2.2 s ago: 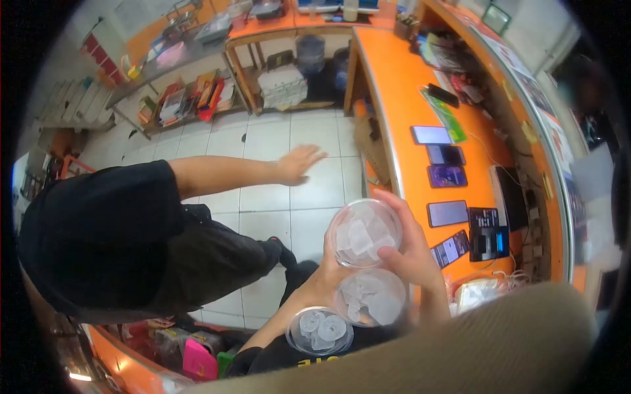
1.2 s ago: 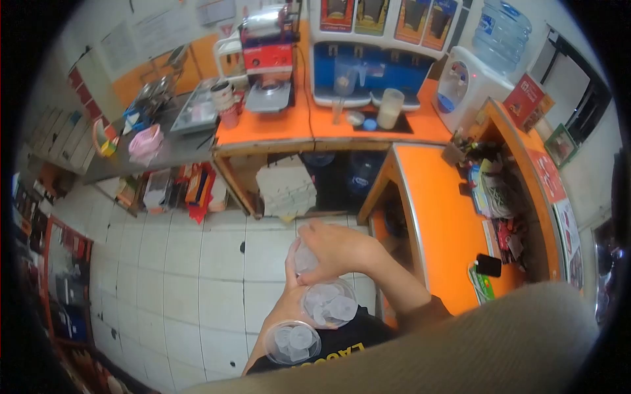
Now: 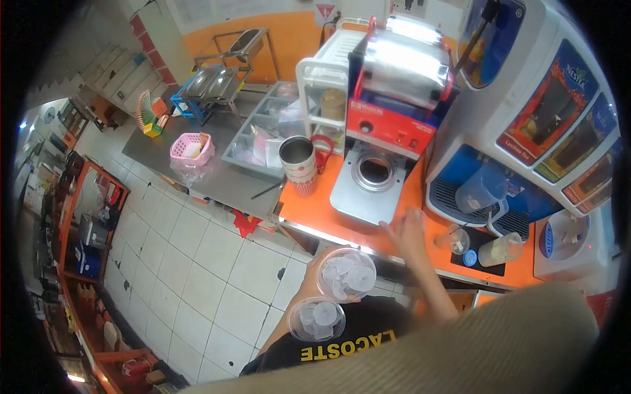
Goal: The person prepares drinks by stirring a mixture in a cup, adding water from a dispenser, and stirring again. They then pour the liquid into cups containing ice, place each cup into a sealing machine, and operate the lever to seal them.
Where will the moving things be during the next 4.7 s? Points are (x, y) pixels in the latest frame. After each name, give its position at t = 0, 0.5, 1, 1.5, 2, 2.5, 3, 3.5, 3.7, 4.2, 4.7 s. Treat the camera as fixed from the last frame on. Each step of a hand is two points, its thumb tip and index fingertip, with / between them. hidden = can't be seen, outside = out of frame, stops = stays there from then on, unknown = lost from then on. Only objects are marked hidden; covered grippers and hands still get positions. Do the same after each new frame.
clear plastic cup of ice: (346, 275) (335, 260) (326, 262) (309, 256) (295, 232) (332, 201) stops
clear plastic cup of ice: (317, 320) (311, 308) (311, 312) (323, 296) (349, 238) (367, 202) stops
metal sliding tray of the cup sealer: (369, 187) (369, 182) (375, 167) stops
jar of brown powder: (333, 104) (333, 104) (333, 104) (333, 104) (333, 104) (333, 104) (333, 104) (300, 87) (244, 94) (323, 207) (414, 310)
clear round jar lid with label: hidden hidden hidden hidden hidden hidden hidden hidden (233, 85) (340, 200) (468, 341)
left hand: (359, 305)/(348, 252) (357, 292)/(344, 241) (358, 285)/(343, 236) (330, 270)/(296, 235) (316, 240)/(288, 221) (339, 217)/(323, 188) (290, 103)/(291, 95) (304, 98)/(301, 94) (259, 103)/(257, 96) (321, 222)/(317, 175) (396, 324)/(427, 291)
right hand: (384, 228)/(406, 205) (381, 201)/(379, 197) (365, 235)/(359, 231) (328, 309)/(314, 284) (339, 255)/(351, 223) (352, 213)/(375, 201) (340, 264)/(363, 256) (324, 252)/(338, 243) (318, 219)/(324, 212) (295, 215)/(350, 178) (450, 351)/(455, 345)

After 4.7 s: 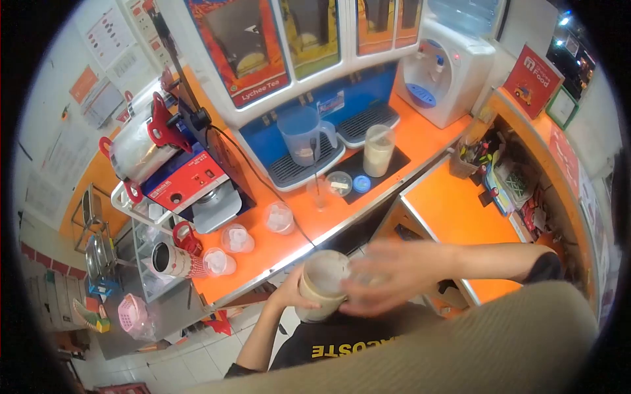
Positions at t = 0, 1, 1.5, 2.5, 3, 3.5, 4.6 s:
jar of brown powder: (322, 285) (431, 167) (499, 154) stops
clear round jar lid with label: (363, 281) (463, 227) stops
jar of cream-colored powder: (378, 151) (378, 151) (378, 151) (382, 136) (376, 102) stops
clear round jar lid with label: (339, 183) (338, 179) (360, 159) (382, 119) (379, 83) stops
small clear measuring cup: (319, 194) (319, 194) (319, 194) (318, 202) (312, 195) (371, 186) (444, 182)
long metal bar spoon with fork end: (317, 175) (317, 175) (317, 175) (313, 179) (311, 175) (389, 156) (488, 197)
left hand: (320, 307)/(324, 258) (434, 196)/(422, 157) (379, 192)/(376, 181) (335, 197)/(315, 183) (333, 183)/(303, 176) (381, 178)/(367, 152) (460, 180)/(455, 164)
right hand: (376, 293)/(351, 295) (338, 182)/(335, 176) (376, 148)/(374, 143) (386, 138)/(373, 111) (372, 98)/(377, 77) (383, 149)/(380, 146) (499, 187)/(494, 189)

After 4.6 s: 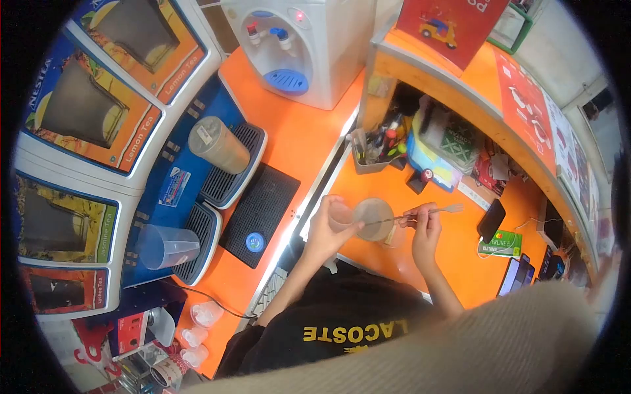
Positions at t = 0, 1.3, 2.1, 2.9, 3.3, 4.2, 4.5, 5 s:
small clear measuring cup: (341, 215) (363, 212) (365, 202) (366, 206) (376, 206) (384, 203) (363, 191) (342, 163)
long metal bar spoon with fork end: (411, 216) (406, 230) (441, 218) (459, 241) (418, 229) (444, 224) (451, 221) (374, 148)
left hand: (356, 224)/(342, 202) (371, 220)/(363, 196) (377, 214)/(369, 191) (374, 220)/(369, 193) (382, 213)/(381, 190) (390, 208)/(387, 184) (379, 204)/(370, 176) (353, 185)/(354, 149)
right hand: (423, 208)/(416, 211) (400, 227)/(400, 228) (470, 212)/(458, 215) (449, 238)/(444, 238) (412, 225)/(410, 227) (469, 220)/(459, 221) (485, 219)/(475, 220) (364, 157)/(363, 158)

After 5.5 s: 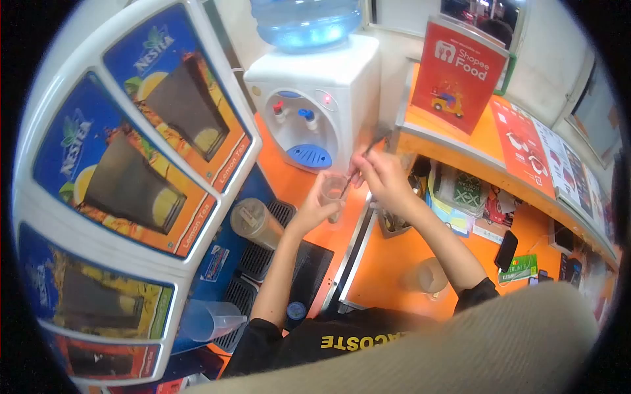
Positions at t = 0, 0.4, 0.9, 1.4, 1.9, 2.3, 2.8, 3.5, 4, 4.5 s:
small clear measuring cup: (333, 192) (391, 225) (415, 264) (413, 262) (404, 243) (300, 156) (311, 138) (313, 142) (317, 154) (319, 153)
long metal bar spoon with fork end: (359, 165) (464, 233) (445, 283) (481, 276) (442, 238) (289, 131) (297, 121) (298, 121) (300, 126) (305, 125)
left hand: (345, 205)/(341, 179) (401, 242)/(400, 215) (423, 281)/(420, 255) (416, 277)/(420, 249) (408, 256)/(412, 229) (310, 157)/(287, 146) (324, 143)/(301, 130) (323, 145)/(307, 130) (324, 158)/(312, 144) (323, 164)/(313, 152)
right hand: (358, 158)/(356, 169) (498, 234)/(483, 234) (439, 284)/(443, 285) (501, 269)/(491, 272) (452, 232)/(448, 229) (326, 135)/(317, 118) (326, 139)/(313, 124) stops

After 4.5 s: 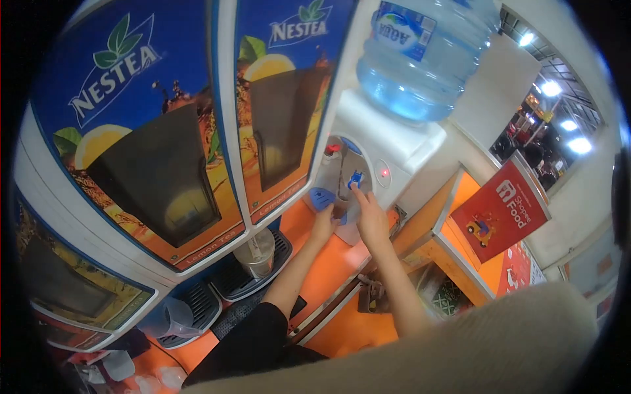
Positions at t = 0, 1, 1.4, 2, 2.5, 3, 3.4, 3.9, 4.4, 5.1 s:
small clear measuring cup: (339, 208) (341, 204) (340, 205) (303, 269) (227, 330) (172, 381) outside outside stops
long metal bar spoon with fork end: (341, 175) (343, 169) (343, 172) (327, 249) (237, 352) outside outside outside (152, 377) (169, 373)
left hand: (338, 219)/(335, 204) (338, 219)/(334, 203) (335, 220)/(333, 206) (302, 293)/(296, 276) (236, 353)/(222, 338) outside/(174, 388) outside outside outside outside
right hand: (365, 209)/(355, 187) (358, 207)/(352, 184) (367, 201)/(366, 180) (314, 262)/(314, 258) (224, 352)/(231, 354) outside outside outside (151, 381)/(154, 381) (165, 376)/(169, 376)

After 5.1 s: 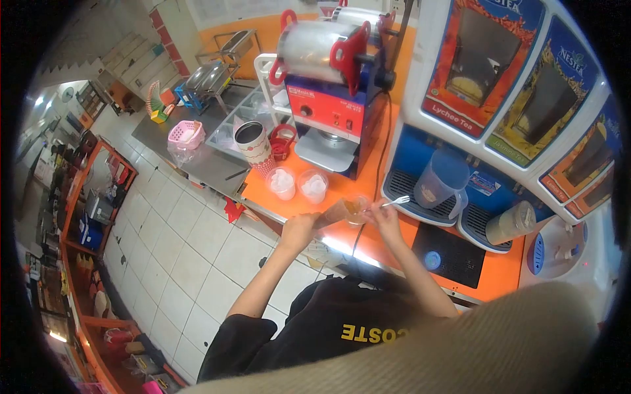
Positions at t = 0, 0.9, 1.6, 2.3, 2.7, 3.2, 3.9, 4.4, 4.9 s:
small clear measuring cup: (333, 214) (339, 210) (332, 185) (396, 217) (490, 348) (481, 358) (476, 355) stops
long metal bar spoon with fork end: (380, 206) (390, 201) (426, 217) (483, 278) outside (467, 393) outside outside outside
left hand: (317, 229)/(319, 220) (313, 223)/(316, 211) (327, 195)/(327, 194) (409, 229)/(411, 220) (475, 363)/(483, 352) (472, 365)/(476, 356) (468, 354)/(483, 349) (469, 359)/(480, 351) (465, 362)/(475, 355)
right hand: (374, 203)/(373, 208) (397, 196)/(394, 200) (433, 215)/(428, 216) (504, 292)/(499, 290) outside (470, 391)/(466, 393) outside outside (476, 393)/(470, 393)

